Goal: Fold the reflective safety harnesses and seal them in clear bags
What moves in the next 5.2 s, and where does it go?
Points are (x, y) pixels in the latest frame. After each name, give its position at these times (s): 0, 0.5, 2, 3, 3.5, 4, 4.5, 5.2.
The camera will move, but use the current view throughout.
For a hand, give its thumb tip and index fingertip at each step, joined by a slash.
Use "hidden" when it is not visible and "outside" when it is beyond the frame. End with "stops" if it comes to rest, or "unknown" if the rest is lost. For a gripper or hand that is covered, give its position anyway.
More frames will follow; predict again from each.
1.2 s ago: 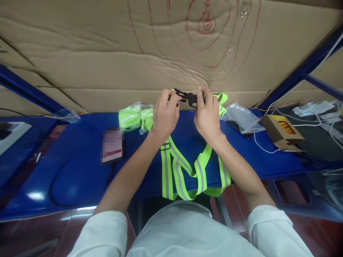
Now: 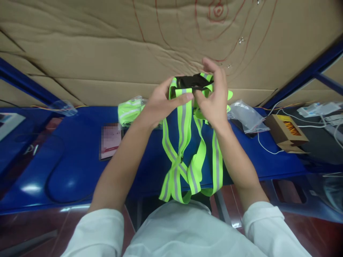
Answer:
neon green reflective harness: (190, 136) (186, 137) (181, 142) (192, 142) (190, 145) (190, 141) (181, 139) (180, 144)
left hand: (192, 93)/(187, 75) (193, 98)/(190, 81) (198, 123)/(200, 112) (211, 122)/(212, 112) (192, 118)/(197, 100) (191, 89)/(194, 92) (187, 94)/(185, 89) (196, 117)/(196, 104)
right hand: (200, 89)/(202, 58) (193, 86)/(188, 89) (190, 90)/(195, 103) (192, 94)/(191, 93) (197, 104)/(191, 97) (196, 100)/(190, 91) (181, 87)/(177, 93) (186, 104)/(185, 91)

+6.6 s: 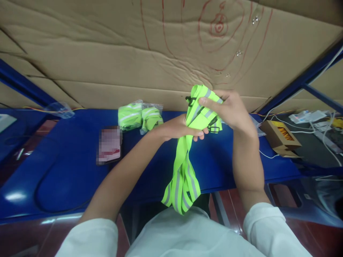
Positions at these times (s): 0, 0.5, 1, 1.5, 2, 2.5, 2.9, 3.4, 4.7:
neon green reflective harness: (188, 141) (183, 142) (197, 132) (187, 127) (186, 123) (192, 112) (191, 116) (184, 120) (217, 89)
left hand: (207, 137)/(207, 133) (203, 128)/(205, 131) (211, 140)/(216, 130) (205, 130)/(207, 135) (203, 130)/(205, 126) (201, 133)/(203, 122) (202, 136)/(206, 130) (199, 131)/(197, 128) (183, 112)/(185, 109)
right hand: (199, 99)/(199, 104) (194, 102)/(185, 103) (207, 96)/(208, 90) (195, 94)/(193, 97) (185, 107)/(188, 97) (199, 88)/(195, 87) (199, 88)/(195, 93) (181, 123)/(177, 97) (216, 77)/(227, 72)

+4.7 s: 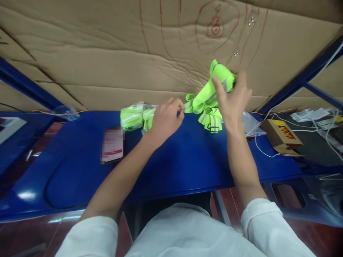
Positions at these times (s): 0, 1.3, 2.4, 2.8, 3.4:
neon green reflective harness: (214, 89) (206, 94) (183, 108) (181, 109) (184, 111)
left hand: (183, 112)/(184, 109) (185, 107)/(183, 80) (179, 108)/(179, 92) (180, 120)/(183, 87) (186, 115)/(185, 98)
right hand: (214, 78)/(225, 72) (208, 83)/(214, 77) (184, 95)/(180, 98) (180, 103)/(183, 100) (182, 101)/(182, 95)

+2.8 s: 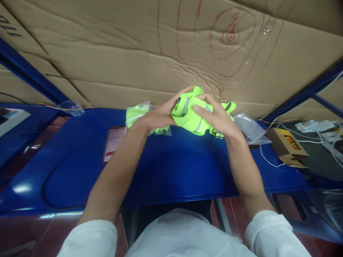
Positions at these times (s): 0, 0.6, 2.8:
left hand: (190, 124)/(194, 90) (196, 119)/(195, 101) (198, 113)/(193, 100)
right hand: (193, 106)/(194, 104) (193, 105)/(192, 98) (243, 130)/(244, 130)

